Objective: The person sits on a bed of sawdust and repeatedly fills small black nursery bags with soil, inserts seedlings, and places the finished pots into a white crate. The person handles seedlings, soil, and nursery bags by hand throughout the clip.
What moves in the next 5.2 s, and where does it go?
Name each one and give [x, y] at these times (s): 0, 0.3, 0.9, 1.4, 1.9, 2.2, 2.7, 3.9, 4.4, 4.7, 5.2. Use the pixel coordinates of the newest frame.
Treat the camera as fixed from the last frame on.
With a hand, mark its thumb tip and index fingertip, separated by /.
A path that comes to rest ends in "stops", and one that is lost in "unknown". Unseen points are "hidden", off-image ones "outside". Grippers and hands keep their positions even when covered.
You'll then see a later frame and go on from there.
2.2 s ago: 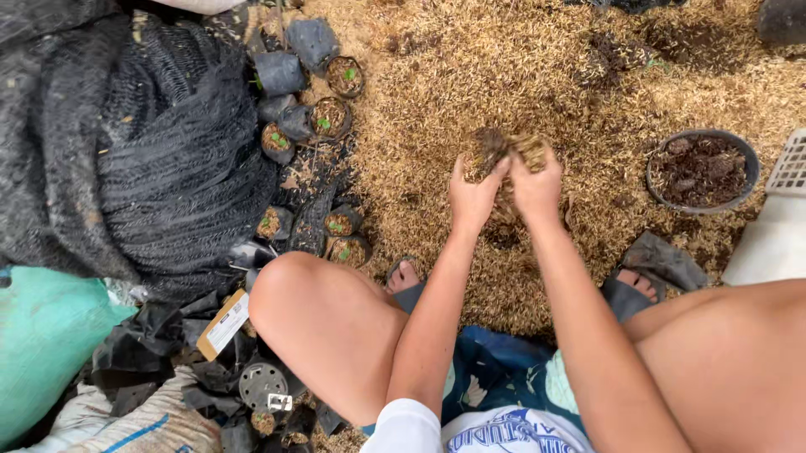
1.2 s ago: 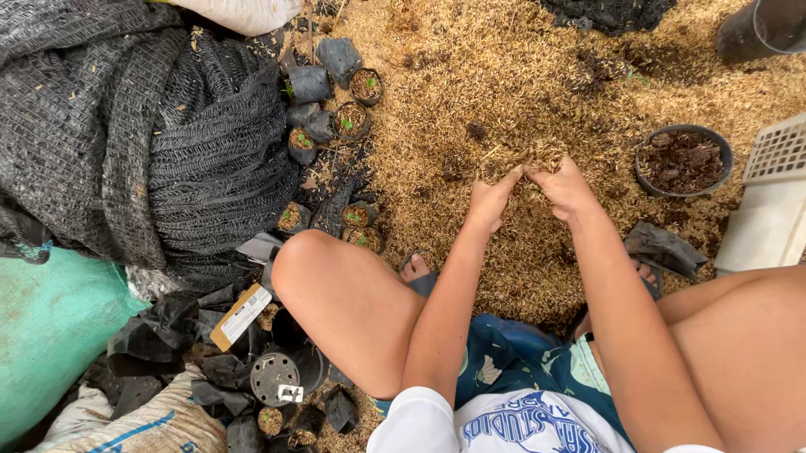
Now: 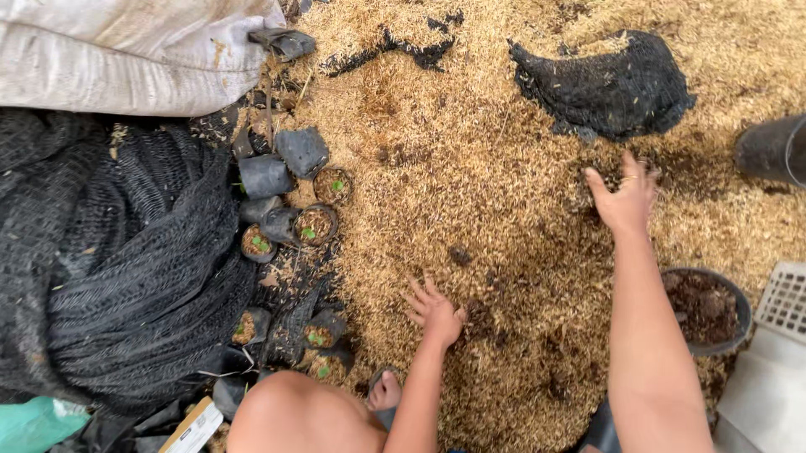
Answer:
left hand: [462, 310]/[421, 272] [461, 309]/[420, 272] [500, 275]/[478, 252] [484, 264]/[478, 247] [479, 270]/[504, 271] [459, 259]/[486, 243] [414, 268]/[411, 256] [494, 305]/[445, 275] [455, 312]/[416, 298] [491, 334]/[442, 328] [435, 229]/[393, 207]
right hand: [581, 170]/[626, 151] [507, 214]/[548, 181] [525, 271]/[535, 268] [496, 274]/[482, 271] [508, 260]/[485, 265] [498, 266]/[478, 257] [544, 212]/[540, 209] [543, 259]/[560, 250] [585, 340]/[607, 326] [549, 340]/[561, 343] [614, 208]/[651, 208]

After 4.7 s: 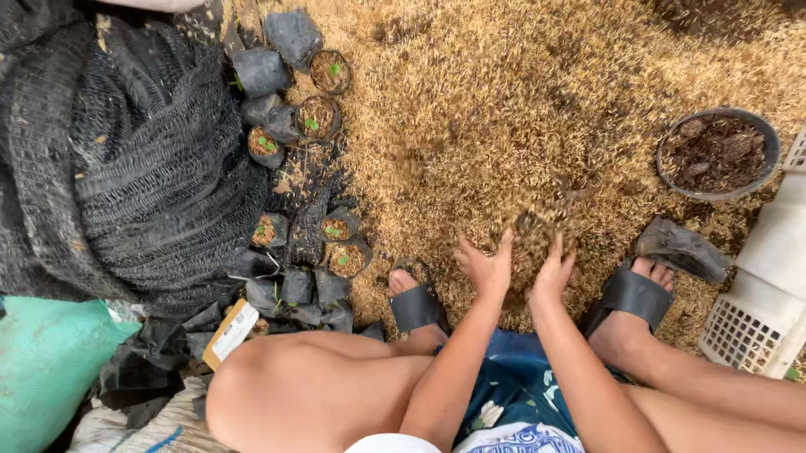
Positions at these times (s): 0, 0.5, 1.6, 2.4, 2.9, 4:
left hand: [505, 232]/[456, 235] [441, 126]/[396, 109] [441, 167]/[399, 157] [497, 245]/[469, 258] [509, 204]/[487, 221] [463, 153]/[404, 125]
right hand: [565, 230]/[578, 236] [635, 80]/[678, 76] [596, 174]/[605, 158] [555, 266]/[577, 265] [552, 211]/[543, 239] [613, 108]/[634, 107]

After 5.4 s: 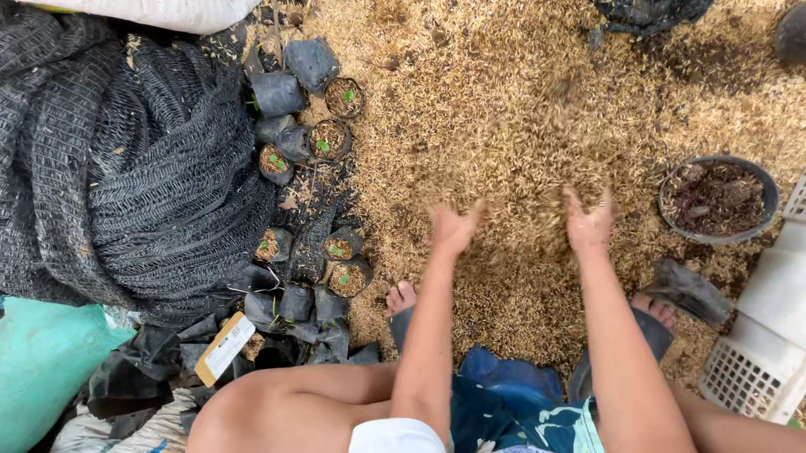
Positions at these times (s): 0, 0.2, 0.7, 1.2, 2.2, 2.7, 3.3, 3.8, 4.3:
black plastic nursery bag: [690, 291] [690, 291] [690, 291] [679, 264] [471, 257] [464, 243] [479, 257] [469, 256] [473, 247]
left hand: [492, 193]/[439, 185] [505, 196]/[482, 204] [516, 212]/[487, 176] [508, 244]/[485, 224] [457, 225]/[457, 218] [480, 246]/[467, 211] [481, 251]/[473, 216] [466, 257]/[461, 217] [479, 239]/[464, 205]
right hand: [558, 183]/[610, 172] [539, 186]/[579, 194] [603, 204]/[632, 169] [686, 252]/[728, 238] [520, 160]/[542, 127] [533, 192]/[539, 158] [498, 229]/[503, 212] [518, 210]/[537, 178] [538, 207]/[554, 169]

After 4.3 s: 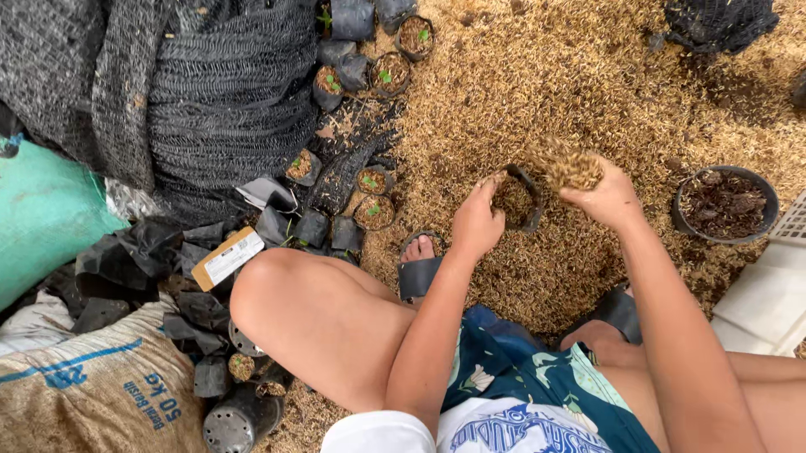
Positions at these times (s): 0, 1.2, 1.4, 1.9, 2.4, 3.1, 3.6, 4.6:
left hand: [498, 213]/[491, 179] [499, 200]/[491, 194] [507, 201]/[495, 190] [507, 229]/[476, 209] [502, 193]/[503, 180] [505, 194]/[496, 187] [505, 191]/[488, 198] [514, 227]/[505, 246]
right hand: [558, 197]/[578, 167] [522, 239]/[524, 226] [552, 212]/[549, 201] [525, 244]/[562, 204] [531, 202]/[540, 187] [525, 236]/[525, 208] [531, 225]/[520, 201] [533, 231]/[526, 219]

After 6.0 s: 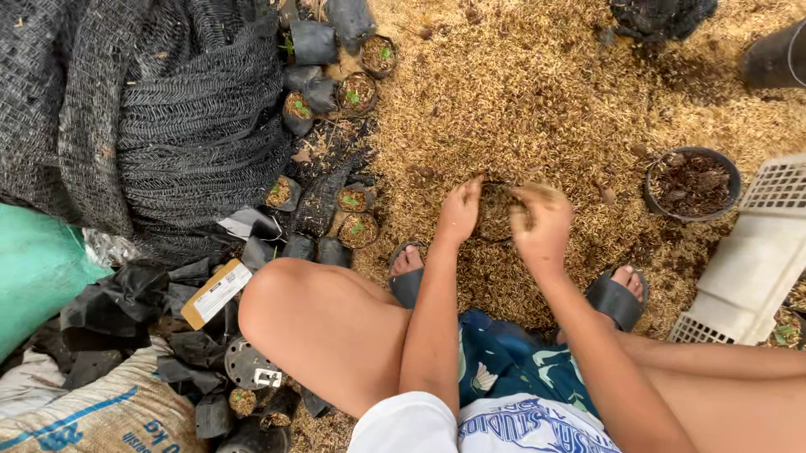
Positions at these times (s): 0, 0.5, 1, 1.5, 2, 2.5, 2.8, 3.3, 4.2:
black plastic nursery bag: [499, 211] [490, 215] [490, 217] [488, 211] [490, 215] [484, 219] [490, 233] [489, 228] [489, 227]
left hand: [477, 175]/[478, 173] [491, 177]/[488, 174] [484, 177]/[482, 175] [459, 172]/[457, 175] [481, 180]/[488, 176] [462, 201]/[465, 198] [466, 216]/[461, 211] [480, 197]/[473, 192] [483, 203]/[473, 195]
right hand: [515, 213]/[517, 197] [500, 214]/[498, 193] [491, 228]/[491, 222] [515, 212]/[512, 192] [482, 228]/[482, 202] [474, 223]/[470, 220] [516, 231]/[543, 210] [524, 226]/[532, 214] [489, 248]/[497, 221]

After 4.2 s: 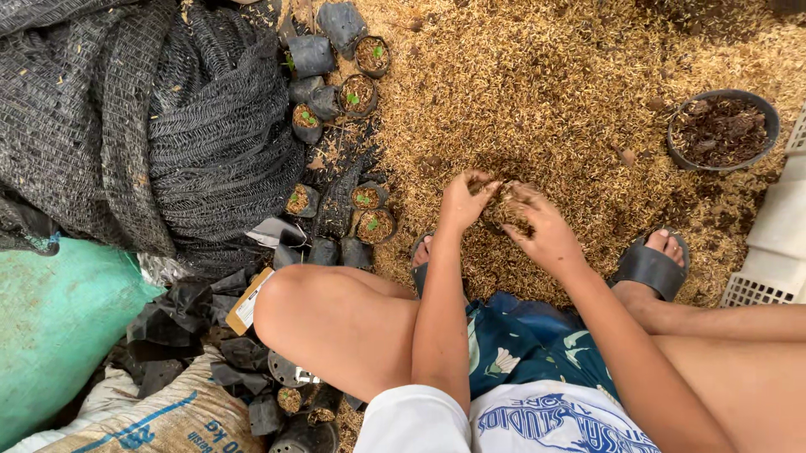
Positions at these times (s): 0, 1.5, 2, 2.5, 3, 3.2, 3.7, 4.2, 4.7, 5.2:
left hand: [498, 186]/[487, 179] [488, 185]/[477, 189] [492, 199]/[481, 201] [491, 203]/[482, 206] [499, 223]/[498, 230] [493, 217]/[486, 226] [509, 194]/[515, 174] [526, 207]/[532, 184] [506, 192]/[497, 179] [483, 204]/[463, 204]
right hand: [508, 230]/[513, 202] [565, 198]/[565, 199] [514, 205]/[519, 179] [515, 217]/[508, 204] [518, 226]/[512, 220] [508, 223]/[507, 217] [517, 226]/[517, 214] [520, 207]/[529, 196] [549, 196]/[562, 188] [546, 209]/[548, 208]

